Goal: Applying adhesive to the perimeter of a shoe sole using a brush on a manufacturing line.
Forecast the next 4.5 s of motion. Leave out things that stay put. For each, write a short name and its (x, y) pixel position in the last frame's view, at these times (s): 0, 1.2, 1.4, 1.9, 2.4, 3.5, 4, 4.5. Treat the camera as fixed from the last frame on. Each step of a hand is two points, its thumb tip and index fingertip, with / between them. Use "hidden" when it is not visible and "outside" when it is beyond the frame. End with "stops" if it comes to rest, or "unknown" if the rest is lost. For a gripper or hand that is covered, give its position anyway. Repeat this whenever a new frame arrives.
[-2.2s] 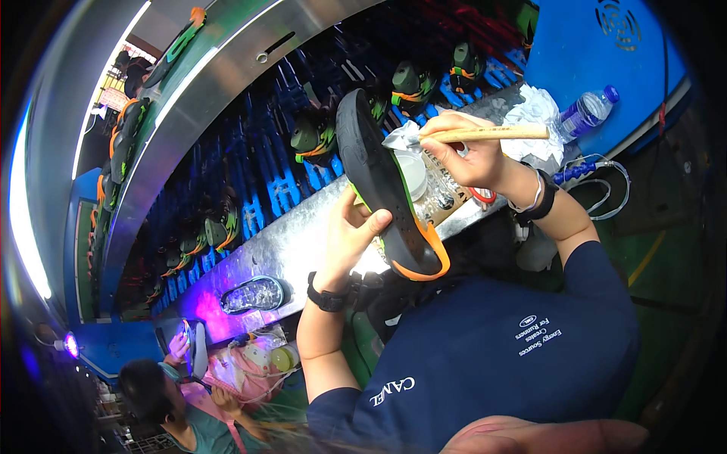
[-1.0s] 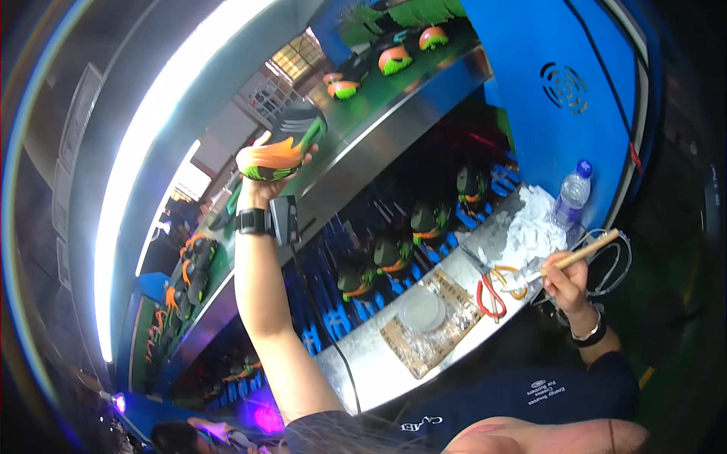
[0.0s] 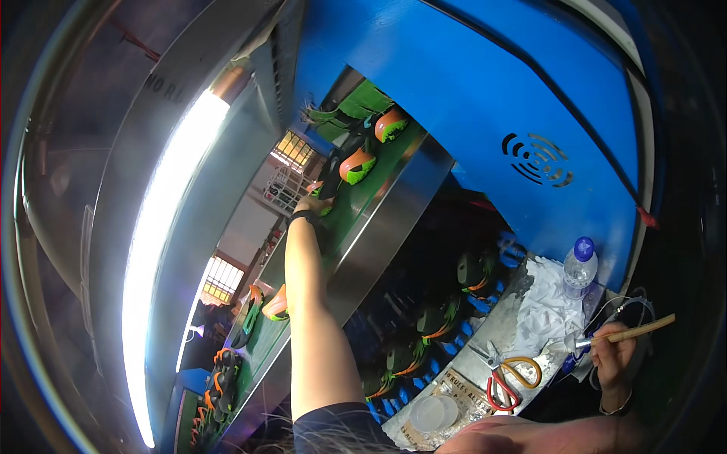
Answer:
wooden-handled adhesive brush: (622, 335) (595, 346) (593, 345) (589, 352) (605, 354) (583, 372) (576, 370) (552, 365)
black, orange and green shoe sole: (276, 304) (276, 304) (276, 304) (276, 304) (321, 211) (340, 195) stops
black, orange and green shoe sole: (323, 197) (240, 269) (225, 270) (262, 263) stops
black, orange and green shoe sole: (245, 318) (245, 318) (245, 318) (245, 318) (245, 318) (245, 318) (250, 317) (207, 346)
left hand: (334, 201)/(319, 203) (224, 285)/(211, 288) (223, 266)/(220, 276) (260, 275)/(261, 283) (330, 222)/(309, 212) (241, 319)/(232, 317) (244, 305)/(242, 305) (216, 340)/(225, 330)
right hand: (601, 341)/(598, 335) (569, 357)/(568, 350) (566, 357)/(565, 350) (567, 362)/(566, 356) (580, 364)/(581, 357) (546, 388)/(545, 381) (534, 392)/(534, 381) (519, 388)/(516, 380)

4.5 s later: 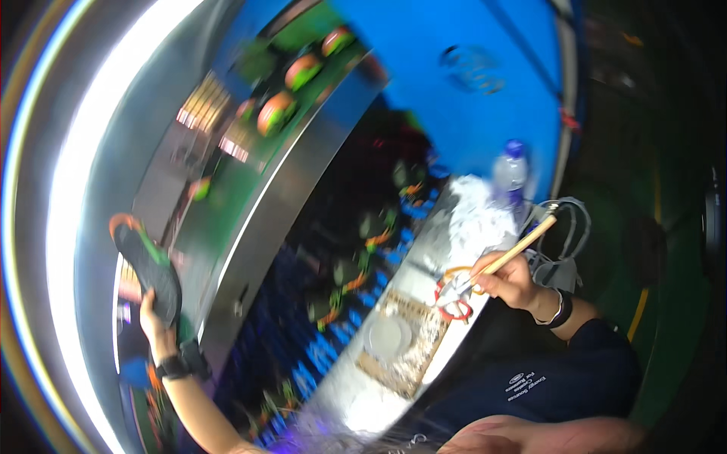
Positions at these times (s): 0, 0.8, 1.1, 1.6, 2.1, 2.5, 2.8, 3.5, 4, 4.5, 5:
wooden-handled adhesive brush: (505, 257) (415, 302) (403, 305) (403, 326) (396, 353) (405, 347) (401, 347) (410, 339) (401, 354) (423, 383) (416, 346)
black, orange and green shoe sole: (149, 268) (344, 420) (346, 429) (377, 425) (391, 427) (387, 424) (392, 422) (386, 425) (387, 421) (377, 417) (378, 422)
left hand: (153, 290)/(160, 277) (327, 422)/(336, 396) (328, 428)/(341, 405) (347, 412)/(369, 395) (363, 407)/(387, 393) (360, 407)/(383, 392) (366, 408)/(382, 389) (361, 413)/(369, 386) (364, 409)/(361, 381) (357, 406)/(353, 375) (354, 410)/(355, 377)
right hand: (479, 282)/(473, 275) (404, 321)/(405, 317) (397, 321)/(398, 317) (390, 350)/(385, 346) (382, 372)/(374, 369) (393, 364)/(387, 362) (395, 371)/(393, 368) (396, 363)/(396, 361) (389, 376)/(386, 374) (408, 406)/(405, 405) (394, 364)/(390, 361)

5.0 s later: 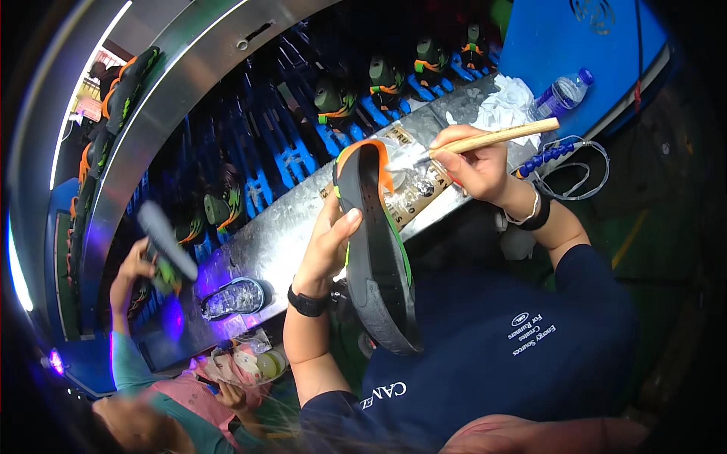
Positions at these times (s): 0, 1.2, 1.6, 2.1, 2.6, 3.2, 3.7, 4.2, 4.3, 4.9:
wooden-handled adhesive brush: (483, 141) (569, 133) (553, 126) (552, 122) (563, 133) (578, 145) (455, 119) (403, 130) (404, 130) (428, 154)
black, orange and green shoe sole: (375, 245) (175, 17) outside outside outside outside outside hidden hidden hidden
black, orange and green shoe sole: hidden hidden hidden (121, 55) (109, 90) (78, 103) (331, 253) (348, 275) (345, 275) (289, 201)
left hand: (357, 211)/(358, 176) (163, 29)/(132, 56) (187, 2)/outside (146, 53)/(103, 75) (117, 97)/(89, 125) (75, 94)/(44, 147) (298, 268)/(277, 195) (328, 294)/(338, 247) (336, 297)/(339, 254) (318, 238)/(297, 205)
right hand: (439, 157)/(438, 152) (551, 131)/(544, 126) (532, 124)/(526, 121) (531, 120)/(525, 119) (546, 132)/(538, 129) (559, 143)/(552, 138) (428, 137)/(427, 134) (388, 150)/(391, 147) (389, 149)/(392, 147) (399, 192)/(393, 187)

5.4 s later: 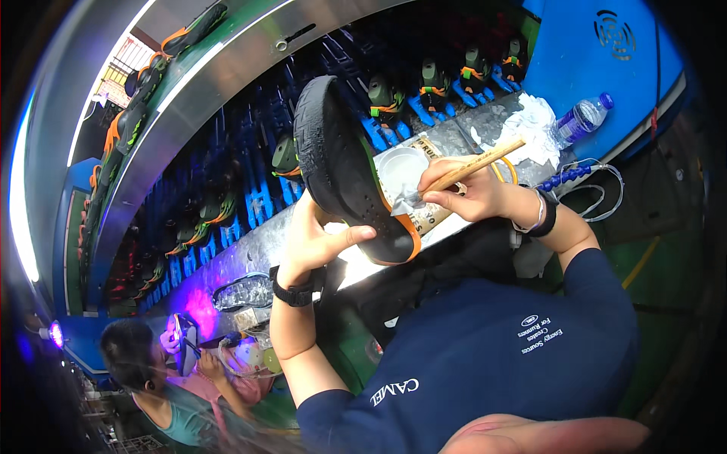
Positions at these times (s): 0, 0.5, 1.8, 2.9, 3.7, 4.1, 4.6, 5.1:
wooden-handled adhesive brush: (466, 171) (476, 180) (471, 187) (478, 199) (626, 190) (611, 185) (594, 167) (587, 183)
black, orange and green shoe sole: (352, 170) (355, 175) (361, 174) (361, 167) outside stops
black, orange and green shoe sole: (194, 31) (194, 31) (194, 31) (194, 31) (194, 31) (219, 19) (198, 11) (227, 25)
left hand: (373, 233)/(355, 179) (378, 239)/(319, 160) (374, 219)/(360, 170) (374, 214)/(357, 161) outside (218, 8)/(207, 27) (165, 35)/(166, 29) (260, 12)/(204, 1)
right hand: (431, 201)/(425, 192) (445, 210)/(441, 204) (437, 211)/(433, 203) (439, 217)/(436, 211) (612, 182)/(606, 175) (597, 177)/(594, 173) (578, 161)/(572, 158) (568, 180)/(562, 177)

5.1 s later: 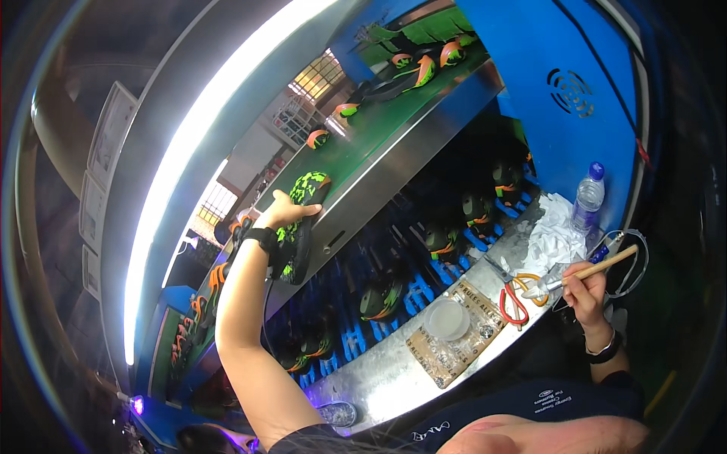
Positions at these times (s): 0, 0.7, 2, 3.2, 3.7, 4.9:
wooden-handled adhesive brush: (591, 270) (461, 285) (447, 316) (461, 321) (457, 313) (457, 320)
black, orange and green shoe sole: (300, 225) (391, 383) (415, 399) (417, 395) (413, 394) (404, 387)
left hand: (320, 210)/(276, 195) (364, 365)/(402, 355) (395, 370)/(423, 364) (394, 373)/(410, 351) (391, 372)/(405, 348) (386, 366)/(397, 337)
right hand: (571, 278)/(567, 276) (450, 303)/(452, 299) (430, 333)/(427, 330) (443, 343)/(442, 340) (434, 334)/(434, 332) (434, 343)/(430, 337)

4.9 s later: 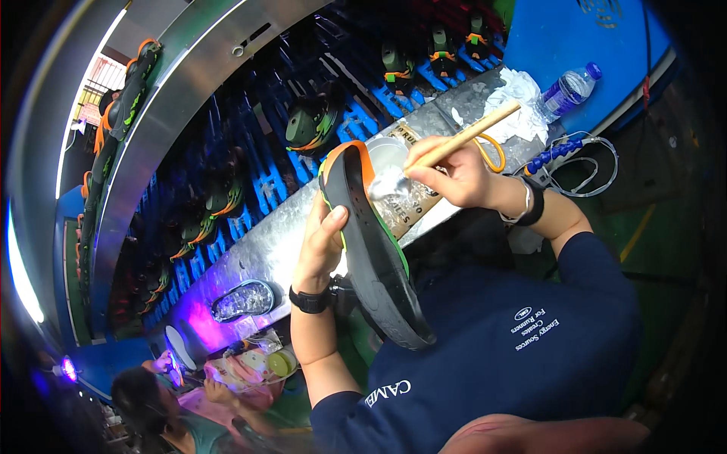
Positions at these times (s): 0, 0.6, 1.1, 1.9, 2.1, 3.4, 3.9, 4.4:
wooden-handled adhesive brush: (452, 145) (514, 114) (571, 128) hidden hidden (412, 129) (424, 144) (423, 149)
black, orange and green shoe sole: (373, 244) (337, 204) outside outside outside hidden hidden hidden
black, orange and green shoe sole: hidden hidden (112, 108) (102, 110) (78, 115) (304, 224) (294, 179) (280, 172)
left hand: (342, 211)/(344, 174) (290, 199)/(265, 142) (201, 13)/(177, 23) (125, 87)/(95, 124) (64, 105)/(49, 144) (286, 244)/(300, 217) (320, 217)/(297, 182) (322, 220)/(298, 187)
right hand: (415, 176)/(409, 167) (488, 125)/(481, 116) (555, 127)/(547, 124) unknown

